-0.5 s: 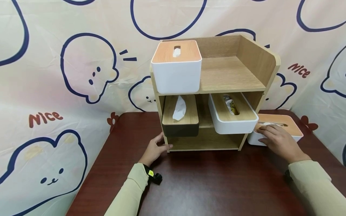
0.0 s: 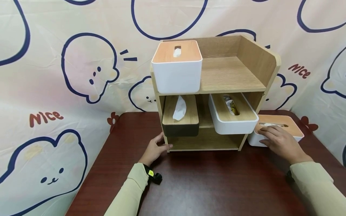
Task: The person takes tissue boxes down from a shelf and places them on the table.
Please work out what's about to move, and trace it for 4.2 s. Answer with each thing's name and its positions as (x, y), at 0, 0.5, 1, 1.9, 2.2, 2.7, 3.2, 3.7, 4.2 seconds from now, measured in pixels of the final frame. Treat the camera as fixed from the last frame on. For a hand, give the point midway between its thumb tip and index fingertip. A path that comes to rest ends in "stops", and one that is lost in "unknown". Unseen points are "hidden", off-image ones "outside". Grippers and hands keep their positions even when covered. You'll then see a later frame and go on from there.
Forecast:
right hand: (256, 138) (255, 139) (258, 136) (262, 121) (260, 119) (256, 115) (257, 108) (254, 103) (250, 101)

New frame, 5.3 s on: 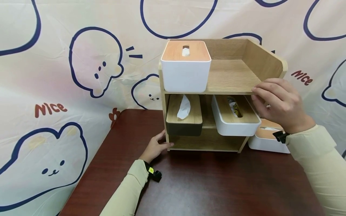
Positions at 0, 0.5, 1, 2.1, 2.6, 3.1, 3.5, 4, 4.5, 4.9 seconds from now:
right hand: (249, 92) (240, 90) (232, 88) (215, 82) (210, 79) (207, 79) (203, 78) (202, 76) stops

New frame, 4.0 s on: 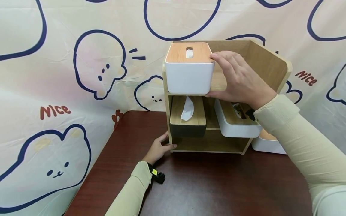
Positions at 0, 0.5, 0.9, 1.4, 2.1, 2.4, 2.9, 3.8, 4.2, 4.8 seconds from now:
white tissue box with orange wooden lid: (190, 68) (190, 68) (190, 67) (191, 68) (197, 67) (200, 65) (206, 64) (217, 62) (223, 60) (236, 59)
right hand: (206, 77) (205, 78) (204, 78) (204, 78) (210, 77) (212, 78) (213, 80) (211, 81) (213, 81) (220, 80)

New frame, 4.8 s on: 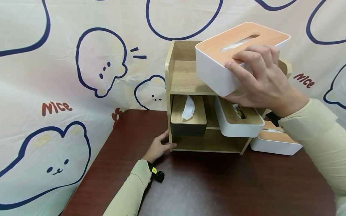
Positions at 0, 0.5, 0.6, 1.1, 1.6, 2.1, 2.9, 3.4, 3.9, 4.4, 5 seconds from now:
white tissue box with orange wooden lid: (240, 58) (247, 57) (249, 56) (255, 55) (267, 51) (280, 51) (294, 49) (302, 49) (314, 48) (327, 47) (333, 46)
right hand: (223, 79) (232, 79) (233, 79) (239, 80) (251, 76) (262, 76) (275, 74) (282, 75) (294, 70) (305, 70) (318, 66)

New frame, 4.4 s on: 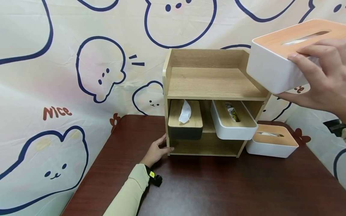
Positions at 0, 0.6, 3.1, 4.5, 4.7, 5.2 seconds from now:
white tissue box with orange wooden lid: (303, 55) (309, 54) hidden (325, 99) (324, 101) (325, 108)
right hand: (286, 75) (298, 71) unknown

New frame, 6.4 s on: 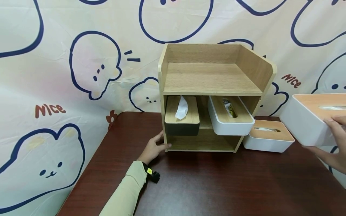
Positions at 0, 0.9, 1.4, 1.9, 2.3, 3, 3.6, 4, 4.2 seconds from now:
white tissue box with orange wooden lid: (323, 118) (321, 127) (321, 130) (319, 135) (317, 138) (311, 147) (305, 153) (300, 158) (300, 159)
right hand: (317, 132) (314, 141) (316, 143) (314, 149) (310, 153) (299, 162) (291, 169) (287, 176) (287, 178)

